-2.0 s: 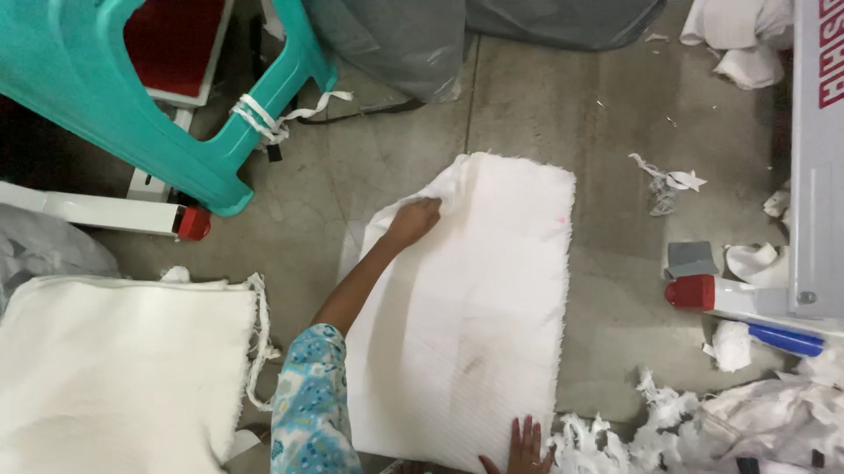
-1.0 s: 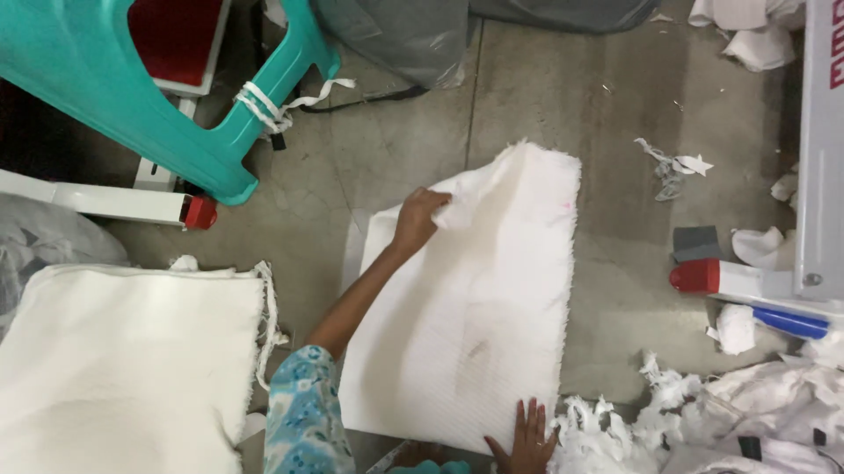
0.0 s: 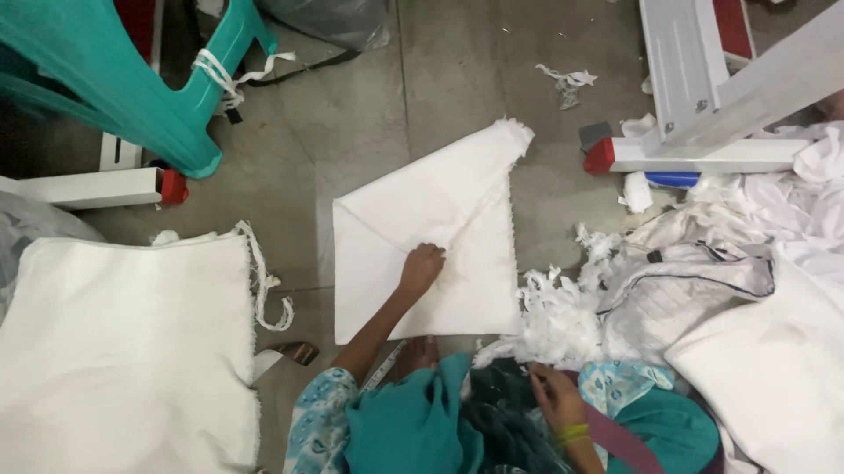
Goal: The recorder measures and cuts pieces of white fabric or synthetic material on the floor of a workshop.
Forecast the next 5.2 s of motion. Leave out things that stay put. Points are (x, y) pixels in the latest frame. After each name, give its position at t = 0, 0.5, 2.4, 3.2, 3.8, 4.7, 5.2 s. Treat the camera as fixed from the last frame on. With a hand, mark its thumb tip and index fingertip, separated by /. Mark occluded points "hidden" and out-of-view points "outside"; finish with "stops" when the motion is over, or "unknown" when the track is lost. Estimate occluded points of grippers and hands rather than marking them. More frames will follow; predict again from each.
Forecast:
white folded fabric piece: (427, 244) (435, 247) (435, 251) (443, 265) (444, 248) (427, 238) (428, 207)
large black scissors: hidden hidden hidden (436, 339) (415, 307) (493, 337) (507, 336)
left hand: (445, 263)/(446, 255) (437, 266)/(439, 263) (409, 237)/(409, 235) (408, 235)/(404, 237) (400, 232)/(399, 234) (414, 257)/(421, 238) (383, 176)/(369, 151)
right hand: (534, 380)/(534, 368) (454, 224)/(457, 198) outside (458, 336)/(418, 364) (437, 305)/(401, 334) (500, 362)/(483, 374) (512, 361)/(497, 372)

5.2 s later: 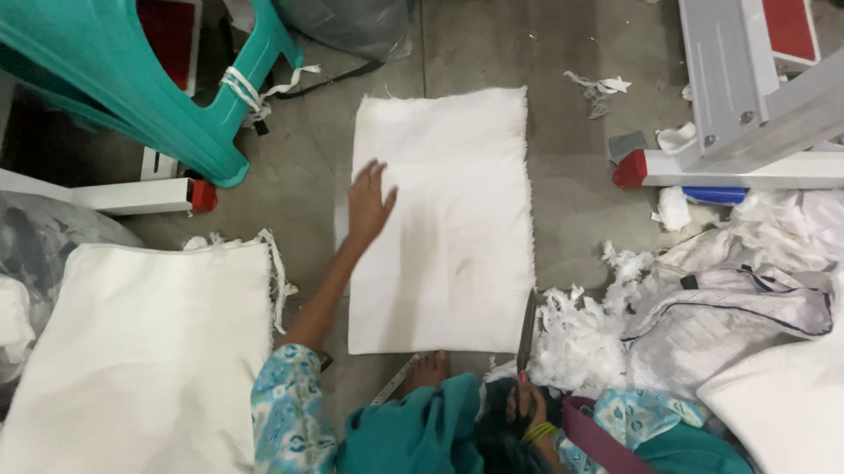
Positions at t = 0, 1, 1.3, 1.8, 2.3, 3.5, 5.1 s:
white folded fabric piece: (442, 221) (427, 221) (430, 220) (510, 172) (506, 137) (409, 28) (477, 148)
large black scissors: (524, 358) (563, 319) stops
left hand: (396, 189)/(382, 164) (351, 295)/(341, 297) (361, 263)/(342, 248) (363, 112)/(372, 92) (220, 104)/(218, 18) outside (221, 6)/(218, 32)
right hand: (530, 382)/(514, 393) (537, 346)/(556, 341) (473, 349)/(482, 315) (639, 197)/(649, 188) outside (517, 245)/(520, 244) outside

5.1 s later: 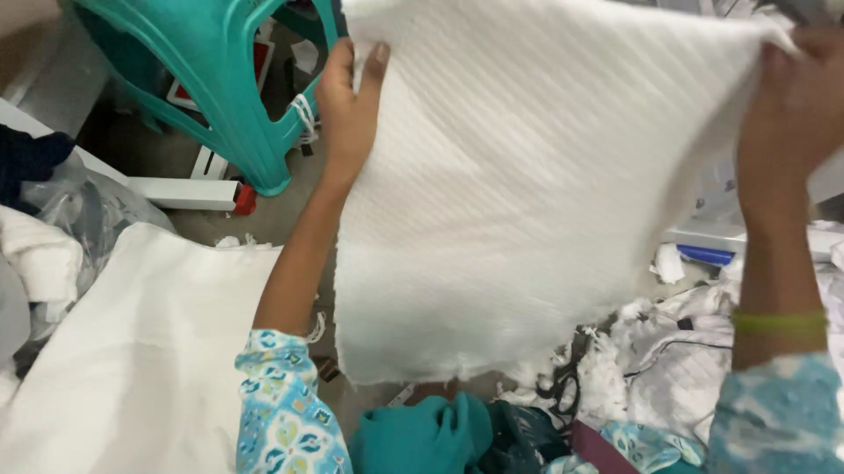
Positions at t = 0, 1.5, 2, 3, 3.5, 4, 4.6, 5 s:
white folded fabric piece: (521, 184) (441, 199) (440, 208) (450, 206) stops
measuring tape: (401, 396) (401, 396) (401, 396) (401, 396) (401, 396) (425, 373) (462, 352) (420, 319)
left hand: (380, 54)/(365, 70) (356, 256)/(345, 253) (356, 285)/(344, 289) (379, 289)/(364, 269) (407, 316)/(401, 310) (441, 353)/(440, 345) (448, 346)/(447, 339) (362, 308)/(353, 310)
right hand: (736, 37)/(758, 16) (494, 314)/(508, 320) (515, 330)/(523, 333) (491, 306)/(515, 291) (494, 305)/(522, 290) (470, 368)/(476, 351) (488, 349)/(485, 342) (527, 330)/(528, 326)

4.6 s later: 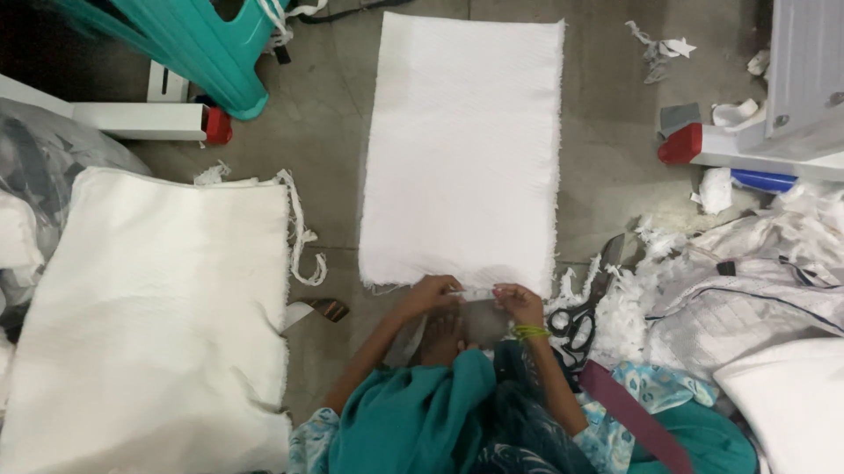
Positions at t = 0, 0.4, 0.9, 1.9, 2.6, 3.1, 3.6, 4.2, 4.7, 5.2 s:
white folded fabric piece: (464, 155) (464, 155) (464, 155) (464, 155) (464, 155) (471, 131) (469, 134) (467, 137) (460, 141) (460, 141)
large black scissors: (588, 305) (588, 305) (588, 305) (599, 295) (540, 339) (536, 310) (537, 311) (537, 296) (539, 269) (538, 277)
measuring tape: (472, 294) (427, 260) (420, 257) (219, 266) stops
left hand: (458, 295)/(457, 287) (366, 254)/(356, 254) (352, 252)/(346, 249) (404, 231)/(378, 203) (504, 290)/(513, 267) (512, 287)/(523, 277) (511, 287)/(526, 277) (516, 279)/(522, 259) (449, 241)/(431, 217) (447, 241)/(431, 216)
right hand: (500, 292)/(497, 284) (543, 269)/(544, 264) (545, 269)/(548, 266) (580, 312)/(586, 316) (549, 365)/(530, 363) (529, 336)/(524, 349) (529, 338)/(526, 346) (531, 315)/(531, 330) (532, 286)/(528, 306) (542, 298)/(535, 313)

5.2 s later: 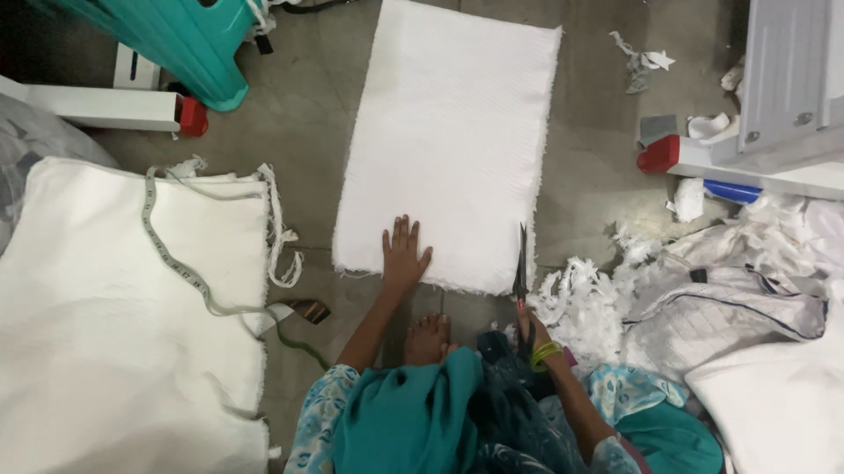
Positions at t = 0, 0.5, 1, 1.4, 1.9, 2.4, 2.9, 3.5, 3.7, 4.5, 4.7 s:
large black scissors: (522, 287) (523, 255) (523, 264) (527, 232) (527, 212) (529, 209) (530, 187) (534, 161) (534, 166) (538, 126) (541, 121)
right hand: (521, 305)/(514, 320) (518, 262)/(508, 282) (520, 273)/(511, 290) (521, 240)/(512, 265) (524, 222)/(512, 249) (525, 212)/(517, 239) (523, 192)/(518, 219) (529, 167)/(521, 199) (530, 168)/(524, 199) (536, 128)/(528, 165) (536, 121)/(530, 157)

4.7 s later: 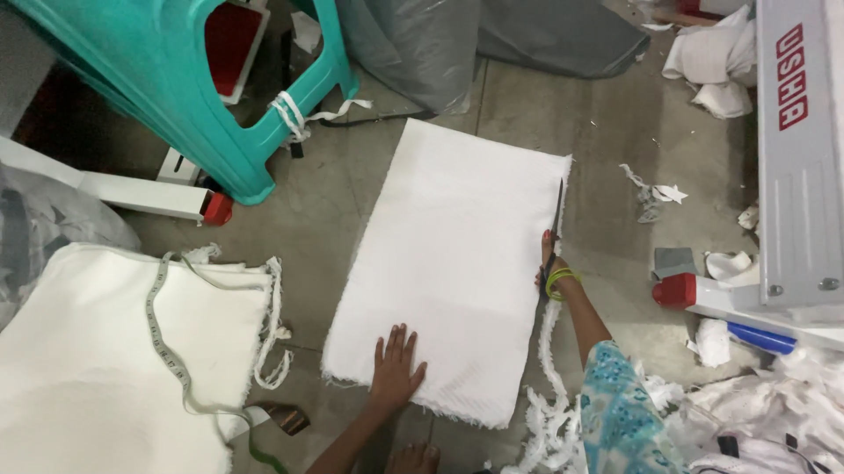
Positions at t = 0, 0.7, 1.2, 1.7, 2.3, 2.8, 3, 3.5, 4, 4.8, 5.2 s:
white folded fabric piece: (448, 270) (448, 270) (448, 270) (448, 270) (449, 257) (461, 277) (461, 270) (460, 271) (430, 294) (400, 296) (401, 286)
large black scissors: (554, 234) (554, 217) (557, 210) (561, 209) (613, 395) (595, 425) (598, 429) (598, 429) (598, 429) (598, 429) (618, 423)
left hand: (424, 363)/(411, 332) (423, 364)/(410, 333) (422, 368)/(408, 336) (420, 369)/(406, 338) (437, 360)/(431, 327) (380, 370)/(370, 355) (341, 358)/(322, 352) (339, 358)/(329, 354) (296, 304)/(277, 289) (326, 325)/(316, 294) (445, 349)/(425, 311)
right hand: (548, 236)/(541, 268) (549, 214)/(540, 248) (551, 207)/(544, 241) (558, 206)/(553, 227) (604, 395)/(590, 416) (563, 439)/(580, 455) (540, 430)/(541, 434) (509, 418)/(505, 425) (406, 464)/(408, 460) (454, 459)/(468, 428) (572, 441)/(592, 432)

